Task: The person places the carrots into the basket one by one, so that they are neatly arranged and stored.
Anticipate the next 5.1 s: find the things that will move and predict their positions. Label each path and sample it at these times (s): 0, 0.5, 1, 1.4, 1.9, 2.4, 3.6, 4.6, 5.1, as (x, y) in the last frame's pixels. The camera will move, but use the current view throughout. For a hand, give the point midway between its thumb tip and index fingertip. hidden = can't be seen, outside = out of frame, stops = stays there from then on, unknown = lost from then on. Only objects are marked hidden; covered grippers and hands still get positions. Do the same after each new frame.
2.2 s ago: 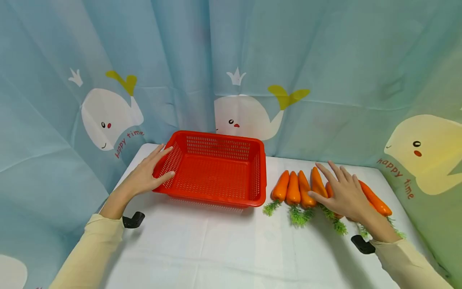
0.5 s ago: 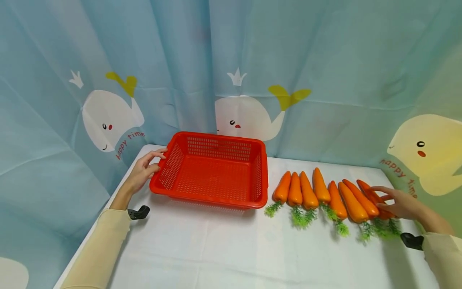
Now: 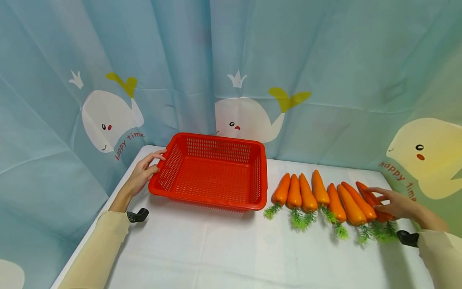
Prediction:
orange toy carrot: (373, 200) (373, 200) (381, 192) (380, 187) (378, 180) (364, 171) (265, 147) (195, 166) (188, 172)

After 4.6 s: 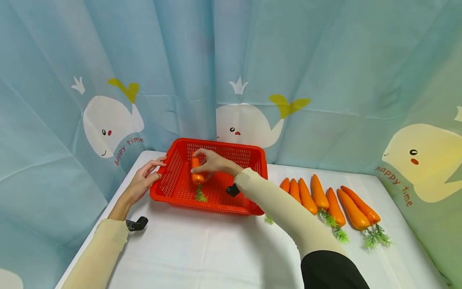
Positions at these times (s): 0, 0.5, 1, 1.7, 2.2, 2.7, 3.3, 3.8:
orange toy carrot: (196, 170) (189, 176) (182, 178) stops
right hand: (202, 165) (194, 173) (190, 174) (195, 172) (223, 166) (276, 163) (333, 169) (354, 177)

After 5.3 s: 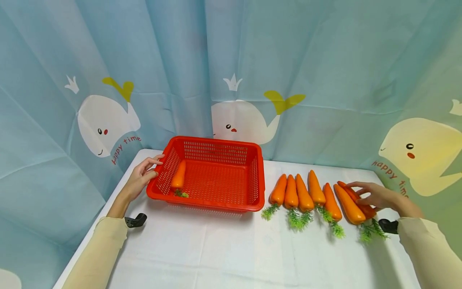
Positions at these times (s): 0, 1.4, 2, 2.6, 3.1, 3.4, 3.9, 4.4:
orange toy carrot: (357, 199) (367, 186) (362, 162) (349, 157) (319, 151) (296, 146) (259, 145) (227, 151)
right hand: (361, 195) (365, 182) (372, 156) (360, 151) (328, 144) (305, 141) (267, 139) (233, 146)

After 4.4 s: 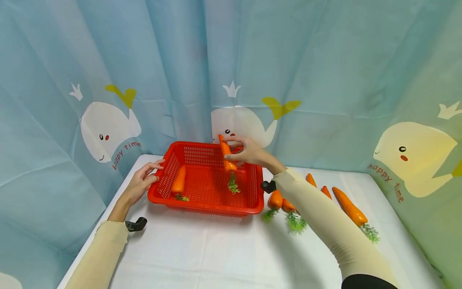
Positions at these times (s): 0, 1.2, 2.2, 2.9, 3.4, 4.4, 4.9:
orange toy carrot: (227, 154) (193, 175) (189, 180) stops
right hand: (233, 149) (198, 168) (195, 174) (195, 175) (202, 174) (266, 153) (319, 158)

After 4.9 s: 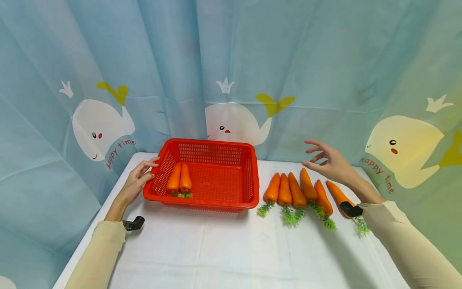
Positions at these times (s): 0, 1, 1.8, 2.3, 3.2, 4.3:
orange toy carrot: (340, 197) (340, 197) (341, 198) (341, 199) (342, 197) (344, 165)
right hand: (312, 152) (346, 182) (347, 194) (346, 194) (346, 192) (353, 159)

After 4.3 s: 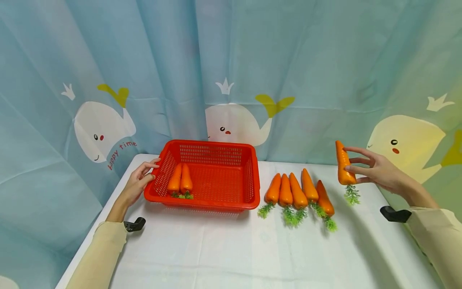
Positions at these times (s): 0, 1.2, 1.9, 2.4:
orange toy carrot: (344, 165) (295, 147) (251, 146) hidden
right hand: (354, 159) (304, 142) (257, 141) unknown

